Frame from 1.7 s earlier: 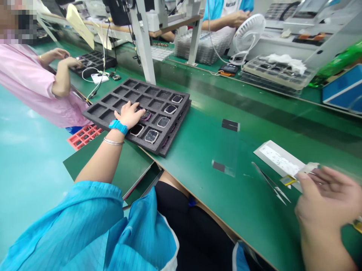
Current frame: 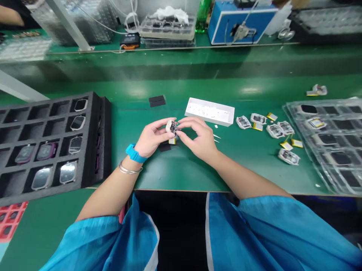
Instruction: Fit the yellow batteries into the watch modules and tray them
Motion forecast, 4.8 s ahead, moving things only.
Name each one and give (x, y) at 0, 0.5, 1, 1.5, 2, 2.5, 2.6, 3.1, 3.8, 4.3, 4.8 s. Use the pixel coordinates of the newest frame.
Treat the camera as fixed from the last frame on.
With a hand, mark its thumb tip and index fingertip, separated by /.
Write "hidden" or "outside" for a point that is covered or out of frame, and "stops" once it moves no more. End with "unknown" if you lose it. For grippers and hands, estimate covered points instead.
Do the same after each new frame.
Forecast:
white watch module with yellow battery: (171, 128) (173, 132) (174, 129) (174, 131) (175, 132) (175, 133) (175, 132) (165, 126) (178, 139) (164, 133) (160, 138)
left hand: (176, 136)/(174, 120) (182, 145)/(170, 120) (179, 140)/(169, 118) (176, 137)/(172, 120) (177, 139)/(173, 120) (179, 138)/(173, 122) (179, 138)/(173, 122) (166, 130)/(162, 113) (179, 139)/(181, 131) (168, 130)/(167, 126) (164, 134)/(164, 131)
right hand: (177, 132)/(177, 130) (178, 136)/(176, 137) (189, 126)/(186, 130) (187, 126)/(186, 126) (184, 131)/(181, 134) (183, 132)/(180, 136) (182, 132)/(180, 138) (175, 140)/(179, 135) (178, 132)/(179, 129) (176, 132)/(174, 130) (171, 143)/(170, 143)

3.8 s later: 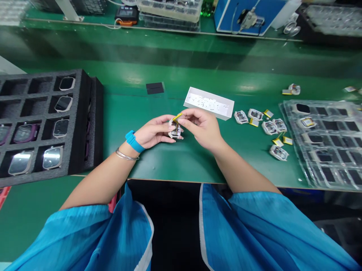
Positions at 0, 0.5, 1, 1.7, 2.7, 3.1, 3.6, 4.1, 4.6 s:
white watch module with yellow battery: (175, 129) (161, 122) (157, 128) (157, 127) (167, 131) (166, 132) (165, 132) (170, 130) (169, 130)
left hand: (177, 129)/(179, 121) (166, 120)/(164, 115) (160, 124)/(161, 120) (160, 123)/(161, 121) (172, 126)/(169, 123) (171, 125)/(171, 122) (170, 125)/(169, 121) (172, 126)/(176, 122) (172, 127)/(175, 121)
right hand: (177, 120)/(178, 119) (174, 122)/(172, 120) (167, 134)/(166, 134) (166, 133)/(166, 135) (168, 129)/(176, 118) (169, 130)/(176, 120) (170, 131)/(170, 124) (174, 120)/(174, 120) (172, 122)/(169, 125)

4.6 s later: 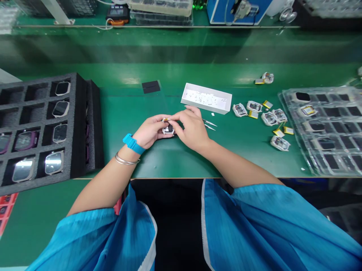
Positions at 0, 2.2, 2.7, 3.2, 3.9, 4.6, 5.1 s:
white watch module with yellow battery: (267, 78) (267, 78) (250, 76) (258, 40) (167, 113) (168, 121) (169, 119)
right hand: (170, 120)/(167, 123) (210, 83)/(205, 76) (244, 75)/(250, 75) (246, 33)/(241, 33) (160, 126)/(165, 119) (164, 121)/(161, 121) (171, 118)/(168, 120)

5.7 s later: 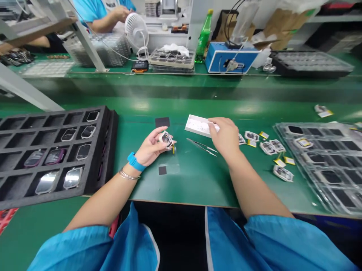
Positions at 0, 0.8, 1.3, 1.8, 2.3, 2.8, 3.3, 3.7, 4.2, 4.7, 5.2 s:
white watch module with yellow battery: (166, 140) (172, 147) (167, 144) (173, 150) (174, 157) (157, 153) (153, 166) (153, 166) (161, 150) (167, 153) (166, 154)
left hand: (169, 145)/(167, 129) (175, 153)/(171, 138) (167, 148)/(165, 134) (173, 152)/(174, 138) (179, 154)/(179, 150) (165, 147)/(166, 145) (163, 162)/(165, 159) (164, 162)/(164, 160) (167, 145)/(168, 142) (173, 148)/(171, 146) (172, 148)/(170, 146)
right hand: (209, 126)/(204, 125) (179, 146)/(176, 149) (171, 160)/(172, 146) (182, 147)/(179, 139) (175, 146)/(173, 141) (167, 170)/(165, 169) (165, 166)/(165, 166) (167, 169)/(165, 169) (173, 152)/(179, 153) (168, 151)/(177, 146) (171, 152)/(172, 152)

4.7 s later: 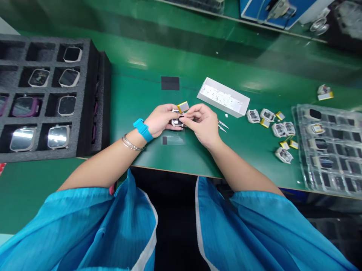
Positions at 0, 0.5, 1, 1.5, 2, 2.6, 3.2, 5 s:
white watch module with yellow battery: (178, 120) (176, 122) (178, 121) (179, 120) (177, 113) (182, 117) (44, 67) hidden
white watch module with yellow battery: (324, 92) (324, 92) (324, 92) (324, 92) (324, 92) hidden hidden (297, 84)
left hand: (181, 116)/(180, 113) (180, 116)/(179, 112) (184, 118)/(182, 115) (185, 121)/(185, 114) (185, 114)/(186, 106) (189, 119)/(189, 113) (68, 86)/(30, 32) unknown
right hand: (178, 118)/(188, 114) (179, 120)/(180, 120) (186, 111)/(187, 109) (185, 114)/(182, 117) (180, 119)/(179, 116) (178, 123)/(181, 108) (187, 110)/(188, 101) (302, 67)/(313, 65)

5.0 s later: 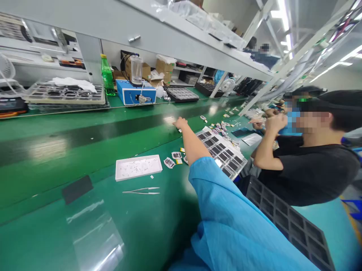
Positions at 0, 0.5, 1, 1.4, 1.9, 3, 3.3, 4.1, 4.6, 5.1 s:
white watch module with yellow battery: (179, 127) (171, 129) (115, 189) (102, 223) (91, 222) (94, 217) (93, 215) (92, 214) (95, 224) (89, 224)
right hand: (172, 124)/(176, 121) (169, 124)/(172, 124) (112, 198)/(110, 176) (97, 237)/(93, 210) (98, 224)/(99, 218) (101, 217)/(97, 216) (105, 217)/(99, 219) (137, 172)/(134, 170) (105, 225)/(100, 205) (113, 218)/(113, 201)

